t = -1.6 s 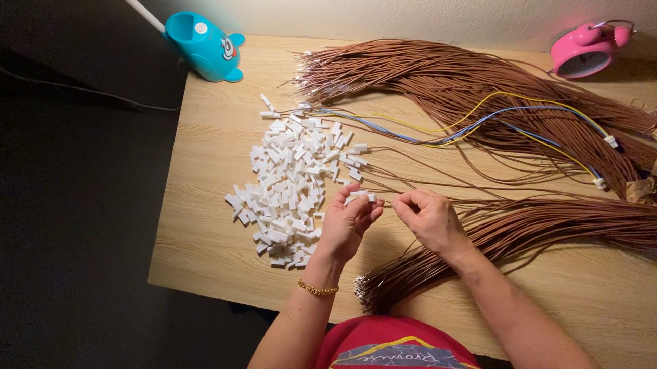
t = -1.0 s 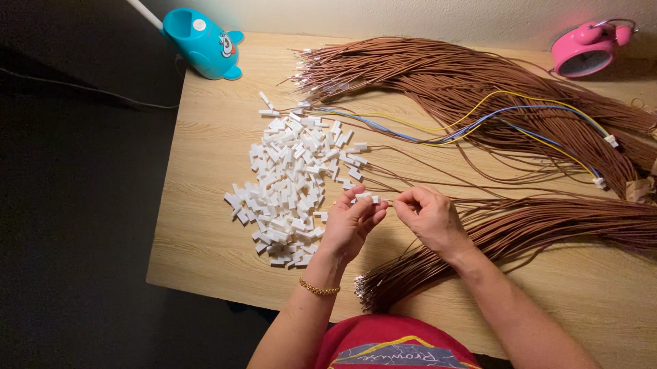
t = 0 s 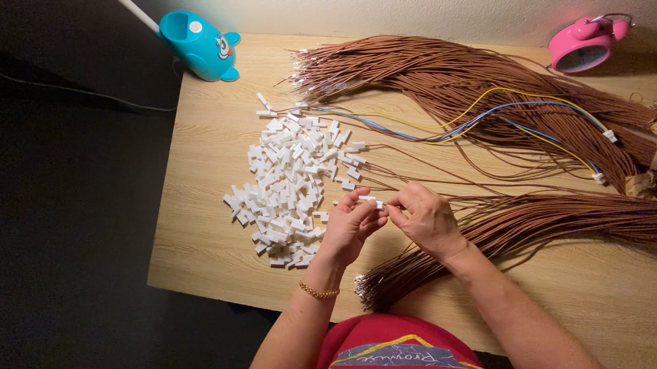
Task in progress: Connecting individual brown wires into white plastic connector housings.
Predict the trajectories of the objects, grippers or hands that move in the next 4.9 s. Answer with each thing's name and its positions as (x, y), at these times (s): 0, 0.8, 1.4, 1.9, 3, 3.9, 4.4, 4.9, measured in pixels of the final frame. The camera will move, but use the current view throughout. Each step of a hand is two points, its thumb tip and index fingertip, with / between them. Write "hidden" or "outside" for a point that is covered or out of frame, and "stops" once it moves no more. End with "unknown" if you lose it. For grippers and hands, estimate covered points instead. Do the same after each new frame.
brown wire with metal terminal: (388, 205) (391, 209) (389, 210) (388, 209) (395, 175) (385, 186) stops
left hand: (371, 203)/(366, 192) (376, 205)/(373, 193) (374, 206)/(368, 194) (372, 206)/(370, 193) (350, 167)/(342, 155) (361, 183)/(357, 172) (364, 184)/(356, 172) (368, 185)/(361, 172)
right hand: (390, 206)/(395, 204) (391, 209)/(394, 207) (389, 210)/(392, 208) (388, 209)/(390, 211) (403, 172)/(403, 171) (392, 188)/(395, 186) stops

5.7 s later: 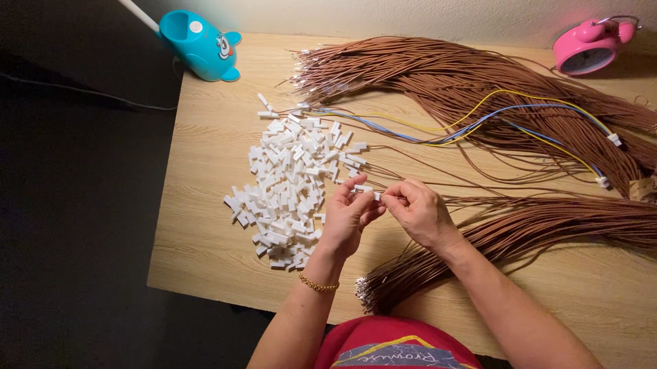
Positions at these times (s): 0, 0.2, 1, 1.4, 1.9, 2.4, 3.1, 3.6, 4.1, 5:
white plastic connector housing: (368, 191) (368, 192) (368, 196) (365, 195) (370, 196) (369, 199) (366, 206) (372, 205) (368, 200) (369, 199)
brown wire with metal terminal: (384, 196) (384, 197) (384, 202) (382, 199) (386, 202) (385, 205) (385, 214) (388, 213) stops
left hand: (370, 193)/(364, 177) (369, 194)/(364, 178) (370, 198)/(365, 182) (369, 197)/(364, 181) (372, 199)/(367, 181) (372, 202)/(367, 184) (372, 211)/(376, 209) (376, 210)/(378, 205) (368, 205)/(372, 202) (371, 204)/(375, 201)
right hand: (387, 198)/(389, 196) (387, 198)/(389, 198) (388, 202)/(391, 202) (386, 201)/(389, 201) (388, 204)/(388, 204) (387, 205)/(386, 205) (388, 215)/(387, 219) (390, 213)/(393, 215) (385, 213)/(385, 216) (387, 211)/(389, 210)

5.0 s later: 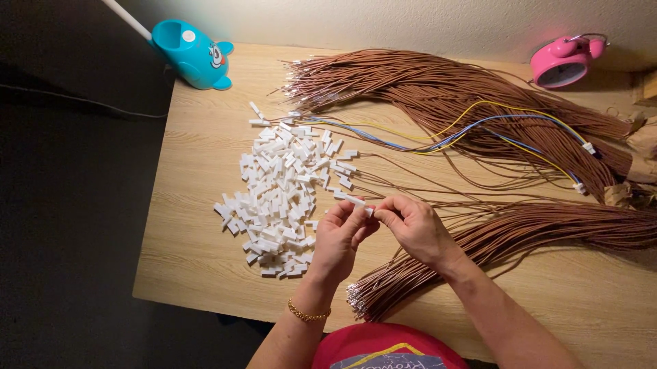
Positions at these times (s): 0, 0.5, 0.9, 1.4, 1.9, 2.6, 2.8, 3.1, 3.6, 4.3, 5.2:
left hand: (361, 208)/(364, 205) (361, 208)/(365, 204) (360, 207)/(363, 203) (355, 203)/(360, 200) (350, 202)/(343, 185) (365, 204)/(371, 206) (363, 202)/(369, 207) (359, 199)/(366, 200) (356, 201)/(354, 190) (362, 203)/(358, 195) (368, 206)/(351, 207)

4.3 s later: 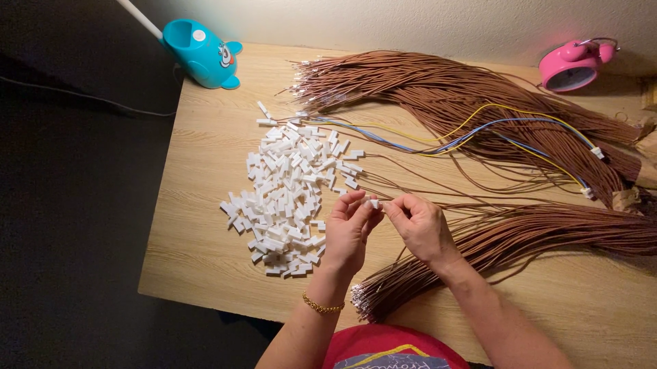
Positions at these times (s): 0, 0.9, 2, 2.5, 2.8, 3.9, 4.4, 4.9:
white plastic connector housing: (372, 203) (369, 202) (374, 205) (371, 211) (371, 206) (370, 210) (368, 208) (340, 198)
brown wire with metal terminal: (383, 204) (387, 209) (390, 213) (389, 217) (389, 212) (388, 218) (386, 213) (390, 205)
left hand: (368, 204)/(364, 195) (374, 207)/(357, 207) (379, 210)/(375, 197) (376, 217)/(372, 204) (375, 211)/(372, 199) (375, 213)/(372, 204) (372, 210)/(370, 202) (345, 201)/(345, 194)
right hand: (387, 205)/(391, 210) (389, 212)/(389, 211) (394, 214)/(398, 218) (390, 220)/(390, 223) (389, 216)/(388, 216) (391, 219)/(388, 220) (389, 212)/(389, 217) (397, 206)/(399, 213)

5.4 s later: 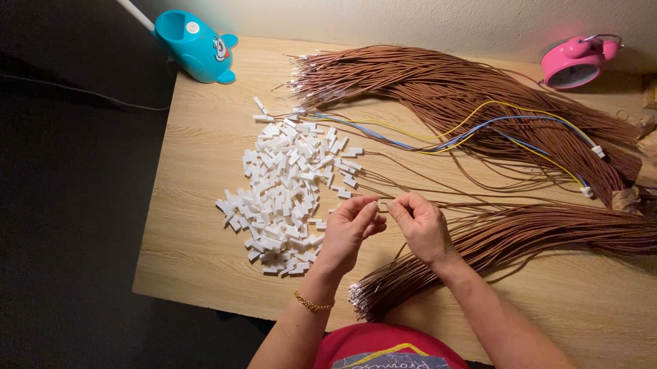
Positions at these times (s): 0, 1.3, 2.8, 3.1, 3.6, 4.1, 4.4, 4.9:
white plastic connector housing: hidden hidden (333, 207) (332, 208) (352, 183) (359, 178) stops
brown wire with metal terminal: (385, 203) (378, 212) (385, 227) stops
brown wire with metal terminal: hidden hidden (381, 264) (376, 261) (377, 185) (377, 179) (378, 176) (376, 174)
left hand: (372, 206)/(377, 201) (340, 204)/(346, 196) (335, 206)/(324, 190) (336, 208)/(325, 193) (351, 182)/(348, 173) (356, 175)/(357, 169) stops
right hand: (393, 203)/(394, 210) (386, 218)/(388, 215) (387, 261)/(390, 261) (384, 257)/(387, 257) (382, 191)/(381, 183) (383, 180)/(386, 179) stops

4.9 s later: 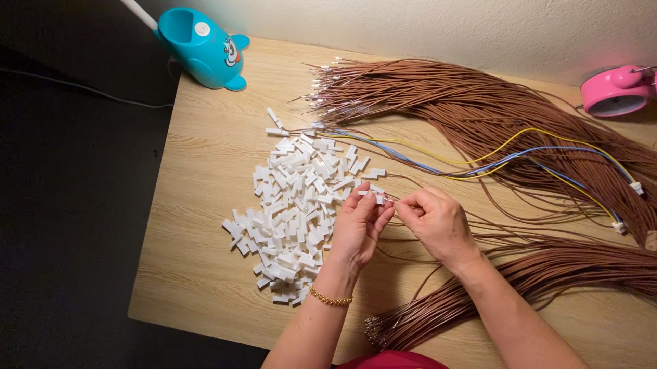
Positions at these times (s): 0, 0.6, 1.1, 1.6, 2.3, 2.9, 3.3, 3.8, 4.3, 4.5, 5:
left hand: (369, 194)/(369, 185) (371, 194)/(370, 184) (371, 194)/(369, 183) (371, 195)/(370, 184) (370, 196)/(370, 185) (378, 200)/(375, 191) (377, 201)/(375, 191) (376, 203)/(373, 193) (372, 203)/(370, 192) (372, 201)/(369, 192) (360, 199)/(346, 179)
right hand: (398, 205)/(404, 205) (399, 203)/(403, 204) (399, 204)/(402, 204) (396, 207)/(399, 205) (398, 206)/(400, 206) (394, 206)/(399, 209) (397, 209)/(398, 212) (393, 209)/(397, 212) (393, 210)/(392, 212) (393, 210)/(394, 211) (400, 198)/(402, 195)

